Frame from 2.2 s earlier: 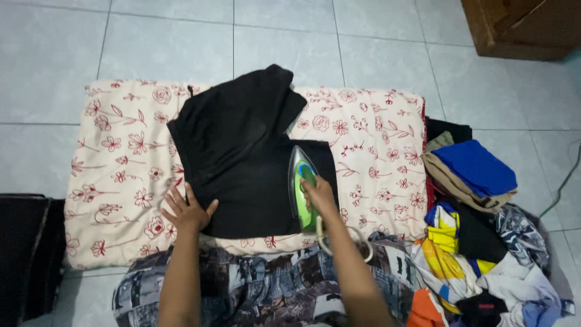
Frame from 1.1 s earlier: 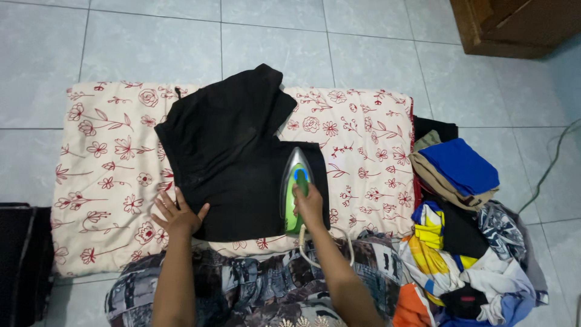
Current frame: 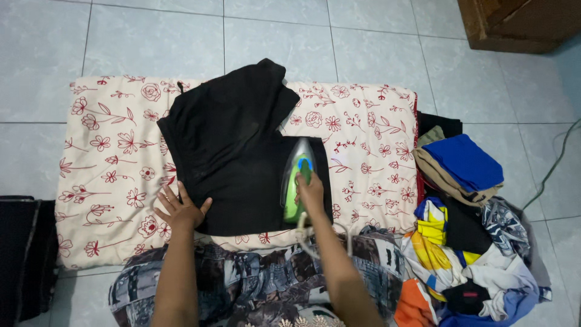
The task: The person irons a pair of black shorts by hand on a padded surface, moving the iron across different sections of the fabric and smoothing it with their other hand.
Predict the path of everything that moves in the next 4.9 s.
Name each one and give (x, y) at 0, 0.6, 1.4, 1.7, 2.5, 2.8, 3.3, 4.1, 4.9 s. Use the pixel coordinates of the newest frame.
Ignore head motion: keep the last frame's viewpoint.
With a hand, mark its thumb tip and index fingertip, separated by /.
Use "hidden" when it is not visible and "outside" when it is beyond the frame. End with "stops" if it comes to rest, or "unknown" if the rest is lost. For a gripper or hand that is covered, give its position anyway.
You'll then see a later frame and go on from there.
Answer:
green clothes iron: (298, 180) (298, 189) (309, 189) (314, 183) (316, 184) (310, 185) (297, 184) (259, 192) (261, 196)
right hand: (297, 176)/(297, 182) (295, 182)/(301, 184) (312, 183)/(318, 184) (315, 180)/(318, 182) (320, 180)/(324, 181) (311, 180)/(318, 180) (294, 178)/(299, 184) (257, 186)/(262, 190) (259, 190)/(264, 190)

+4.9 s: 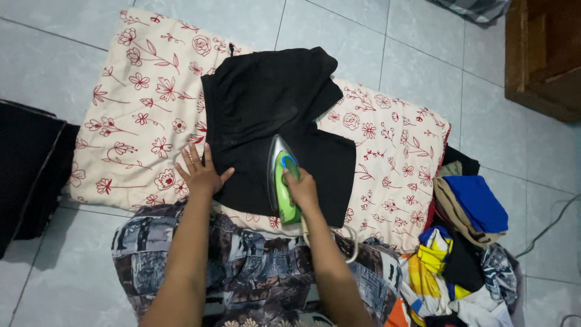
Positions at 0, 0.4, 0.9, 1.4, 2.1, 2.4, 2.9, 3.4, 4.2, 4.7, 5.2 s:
green clothes iron: (284, 179) (276, 182) (279, 180) (285, 186) (282, 186) (285, 203) (310, 182) (324, 199) (345, 195) (336, 207) (322, 198)
left hand: (233, 168)/(205, 145) (234, 169)/(205, 144) (233, 168)/(206, 144) (232, 170)/(217, 145) (239, 207)/(233, 182) (240, 206)/(232, 182) (236, 215)/(231, 190) (241, 215)/(233, 191) stops
right hand: (285, 172)/(288, 174) (272, 176)/(279, 176) (280, 175)/(282, 179) (285, 178)/(294, 178) (287, 180)/(295, 166) (287, 203)/(294, 185) (315, 172)/(323, 160) (322, 194)/(329, 180) (348, 191)/(356, 179) (341, 205)/(350, 194) (329, 195)/(337, 182)

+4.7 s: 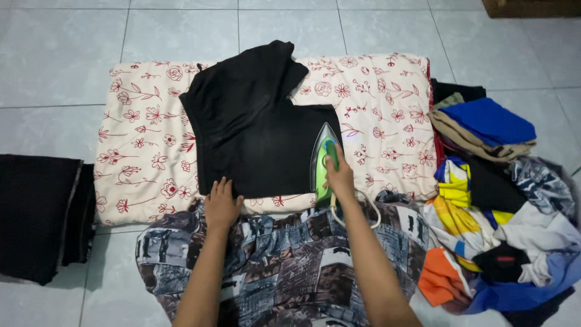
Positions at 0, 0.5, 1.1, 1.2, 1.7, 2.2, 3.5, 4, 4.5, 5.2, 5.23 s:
green clothes iron: (325, 163) (310, 160) (266, 168) (259, 179) (249, 170) (248, 181) (327, 157) (376, 143) (377, 147) stops
left hand: (242, 197)/(230, 181) (241, 197)/(229, 181) (237, 193)/(229, 181) (229, 188)/(224, 179) (220, 190)/(209, 183) (215, 189)/(206, 181) (234, 197)/(223, 181) (235, 197)/(223, 181) (235, 197)/(223, 181) (215, 181)/(198, 179) (214, 180)/(198, 180)
right hand: (327, 159)/(335, 148) (314, 153)/(320, 141) (269, 161)/(270, 147) (263, 177)/(260, 161) (249, 168)/(251, 152) (242, 188)/(237, 169) (329, 150)/(334, 150) (350, 146)/(366, 138) (350, 152)/(363, 141) (326, 162)/(343, 154) (324, 163)/(343, 155)

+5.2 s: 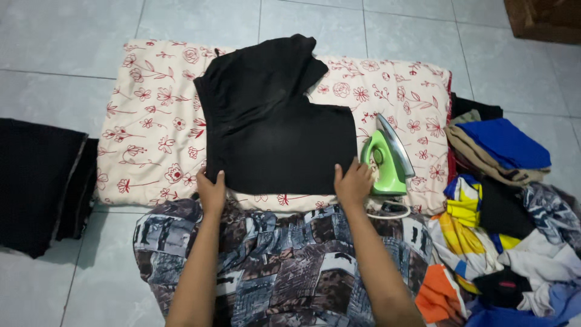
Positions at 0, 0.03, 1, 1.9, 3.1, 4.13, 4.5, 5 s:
black shorts: (271, 120) (271, 120) (267, 159) (279, 193) (286, 200) (289, 174) (285, 178) (281, 179)
left hand: (221, 172)/(203, 167) (220, 171)/(203, 168) (202, 191)/(203, 173) (228, 181)/(210, 174) (231, 177)/(220, 173) (260, 125)/(252, 102) (263, 159)/(240, 119) (242, 179)/(233, 138)
right hand: (337, 166)/(356, 159) (335, 167)/(356, 160) (333, 233)/(332, 222) (339, 160)/(345, 157) (318, 153)/(330, 137) (307, 112)/(311, 94) (323, 114)/(335, 102) (296, 139)/(302, 118)

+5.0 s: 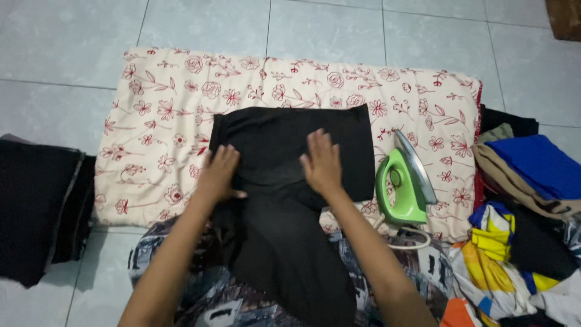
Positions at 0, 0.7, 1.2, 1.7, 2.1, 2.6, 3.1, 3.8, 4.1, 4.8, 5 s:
green clothes iron: (404, 182) (404, 182) (405, 181) (402, 183) (325, 175) (321, 178) (320, 162) (322, 162) (326, 181) (338, 181) (338, 163)
left hand: (244, 198)/(236, 153) (280, 207)/(280, 181) (292, 226)/(292, 204) (237, 199)/(231, 176) (240, 202)/(238, 174) (241, 203)/(239, 173) (239, 204)/(240, 175) (249, 196)/(243, 173) stops
right hand: (303, 157)/(311, 134) (293, 222)/(297, 199) (374, 195)/(387, 185) (409, 191)/(406, 190) (329, 171)/(329, 152) (325, 175)/(325, 157) (320, 152)/(325, 137) (324, 152)/(328, 138) (326, 176)/(330, 160) (339, 177)/(346, 160) (339, 156)/(346, 142)

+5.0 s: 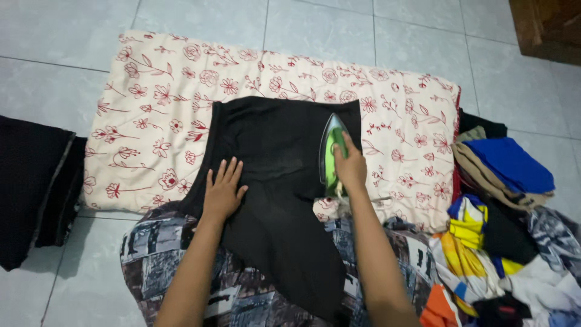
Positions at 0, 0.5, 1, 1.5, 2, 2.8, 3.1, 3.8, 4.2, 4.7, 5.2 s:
green clothes iron: (335, 155) (340, 159) (344, 133) (345, 146) (348, 159) (351, 166) (348, 162) (349, 166) (345, 147) (348, 169) (339, 142)
right hand: (337, 147)/(343, 135) (340, 153)/(347, 139) (343, 119)/(352, 109) (347, 139)/(355, 127) (353, 153)/(361, 140) (354, 160)/(363, 147) (352, 157)/(359, 144) (355, 161)/(364, 149) (348, 139)/(355, 127) (353, 163)/(361, 152) (341, 128)/(349, 118)

